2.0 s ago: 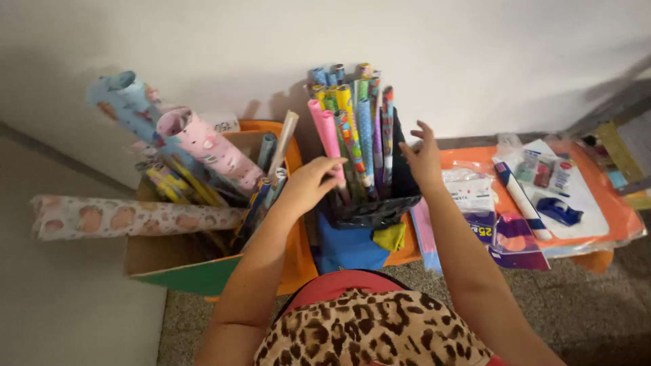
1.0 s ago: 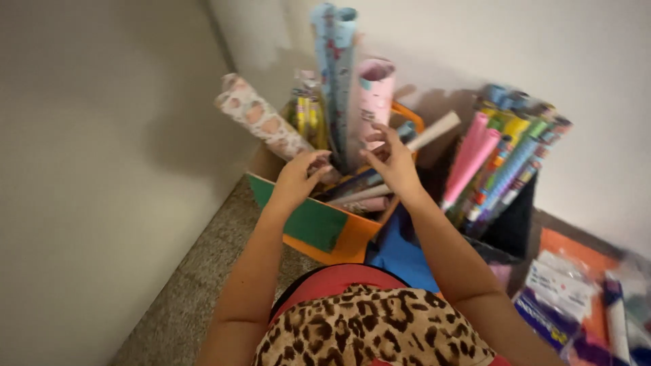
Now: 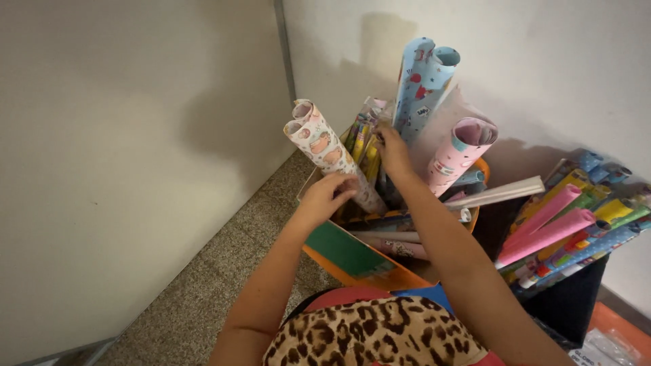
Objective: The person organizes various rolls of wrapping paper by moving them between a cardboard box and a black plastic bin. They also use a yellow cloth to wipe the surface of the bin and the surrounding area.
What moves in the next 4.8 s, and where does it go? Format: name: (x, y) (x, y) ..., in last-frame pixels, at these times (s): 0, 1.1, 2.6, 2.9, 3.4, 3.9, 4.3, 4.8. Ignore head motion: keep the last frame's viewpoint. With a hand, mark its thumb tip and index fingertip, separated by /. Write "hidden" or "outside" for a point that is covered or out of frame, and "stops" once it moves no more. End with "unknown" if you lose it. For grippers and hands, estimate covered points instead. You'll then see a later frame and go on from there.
yellow patterned wrapping paper roll: (372, 155) (542, 212) outside outside (588, 274) (585, 251) stops
left hand: (356, 195)/(358, 178) (437, 222)/(439, 202) (560, 313)/(599, 285) (567, 325)/(604, 295) (517, 284)/(535, 251) (511, 288)/(532, 256) (471, 264)/(486, 228) (383, 228)/(380, 189)
right hand: (373, 143)/(373, 130) outside outside outside (569, 279)/(579, 285) (572, 288)/(613, 276) (518, 254)/(555, 233) (402, 207)/(416, 180)

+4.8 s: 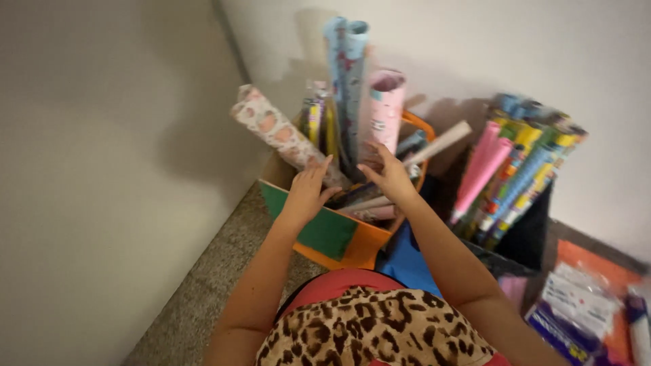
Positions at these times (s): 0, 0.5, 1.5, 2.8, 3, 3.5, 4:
yellow patterned wrapping paper roll: hidden hidden (324, 133) (418, 149) (419, 159) (422, 170) (449, 180)
left hand: (340, 191)/(331, 156) (304, 175)/(292, 146) (309, 170)/(298, 141) (374, 161)/(379, 147) (389, 166)/(389, 150) (410, 177)/(411, 155) (408, 178)/(409, 156)
right hand: (353, 169)/(362, 143) (314, 134)/(318, 113) (318, 115)/(330, 106) (474, 152)/(489, 127) (439, 169)/(447, 147) (442, 181)/(446, 172) (472, 196)/(471, 183)

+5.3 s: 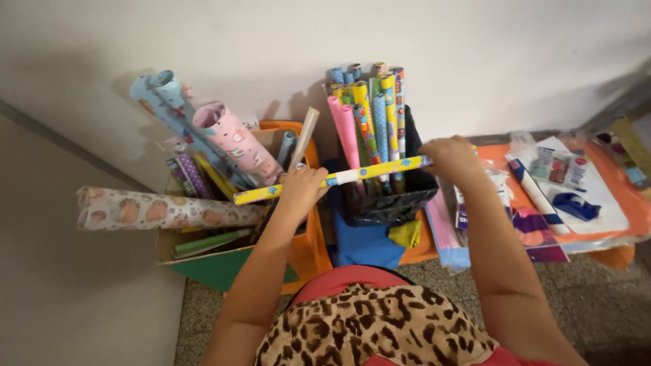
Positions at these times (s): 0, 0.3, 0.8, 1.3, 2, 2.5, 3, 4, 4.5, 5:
yellow patterned wrapping paper roll: (351, 176) (387, 162) (507, 106) (380, 138) (365, 144) stops
blue multicolored cartoon wrapping paper roll: hidden hidden hidden hidden hidden hidden hidden hidden (186, 168) (173, 145)
left hand: (328, 188)/(323, 178) (345, 178)/(336, 171) (382, 171)/(376, 165) (375, 173)/(371, 159) (352, 170)/(342, 144) (351, 178)/(339, 148) (283, 195)/(259, 171) (208, 236)/(179, 219) (203, 236)/(176, 218) (213, 192)/(174, 178)
right hand: (425, 170)/(422, 152) (475, 159)/(478, 137) outside (382, 100)/(381, 91) (368, 119)/(373, 86) (379, 171)/(386, 134) (300, 192)/(291, 160) (187, 184)/(177, 156) (181, 170)/(188, 159) (186, 117)/(200, 100)

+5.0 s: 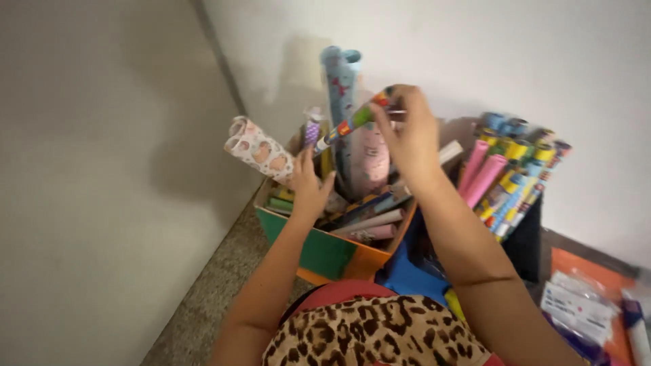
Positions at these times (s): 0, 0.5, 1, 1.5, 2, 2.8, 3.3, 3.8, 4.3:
blue multicolored cartoon wrapping paper roll: (349, 124) (429, 166) (433, 189) (424, 189) (421, 188) (451, 195) (479, 205) (476, 180) (508, 215)
left hand: (333, 172)/(310, 144) (378, 177)/(374, 158) (401, 188)/(407, 176) (403, 192)/(404, 178) (400, 188)/(399, 176) (397, 189)/(391, 176) (384, 191)/(377, 176) (444, 137)/(437, 123) (534, 198)/(545, 181)
right hand: (373, 107)/(394, 99) (551, 157)/(573, 163) (430, 196)/(432, 176) (465, 192)/(468, 185) (516, 201)/(519, 194) (565, 212)/(563, 207) (610, 235)/(605, 223) (516, 240)/(524, 227) (497, 229)/(512, 217)

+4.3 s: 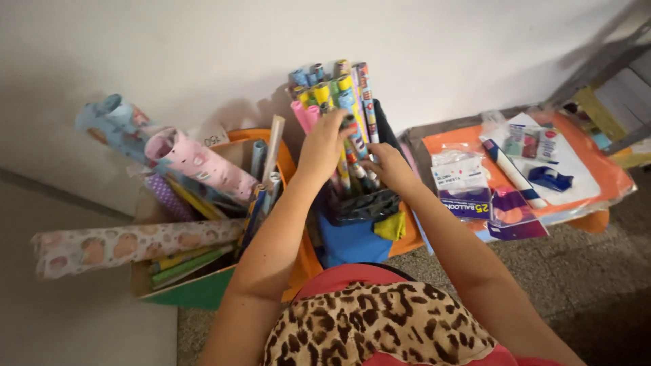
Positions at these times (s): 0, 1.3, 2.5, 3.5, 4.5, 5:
blue multicolored cartoon wrapping paper roll: (352, 153) (355, 138) stops
yellow cloth: (391, 227) (391, 227) (391, 227) (391, 227) (394, 218) (402, 209)
left hand: (354, 129)/(350, 111) (237, 170)/(283, 149) (172, 238)/(213, 208) (323, 217)/(360, 200) (349, 221)/(376, 214) (351, 207)/(381, 201)
right hand: (360, 165)/(364, 148) (371, 130)/(339, 122) (295, 159)/(249, 172) (460, 180)/(410, 179) (412, 209)/(401, 212) (429, 199)/(407, 202)

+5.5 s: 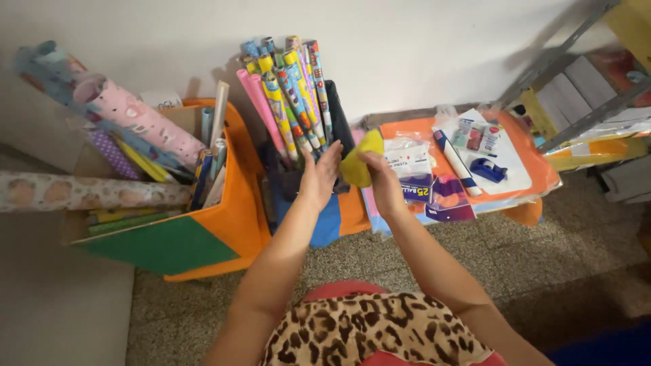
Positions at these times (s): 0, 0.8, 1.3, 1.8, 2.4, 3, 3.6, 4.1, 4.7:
yellow cloth: (360, 160) (326, 163) (352, 171) (332, 177) (338, 136) (320, 141) (321, 155) (316, 165) (324, 202)
left hand: (303, 147)/(338, 138) (319, 141)/(323, 132) (365, 152)/(339, 128) (323, 149)/(312, 122) (340, 155)/(337, 122) (309, 137)/(304, 115) (315, 140)/(294, 122) (276, 147)/(271, 149) (293, 198)/(289, 198)
right hand: (377, 157)/(361, 153) (330, 172)/(327, 144) (335, 159)/(322, 146) (333, 155)/(325, 149) (329, 138)/(327, 127) (335, 150)/(317, 134) (322, 162)/(335, 133) (340, 164)/(346, 154) (357, 187)/(358, 184)

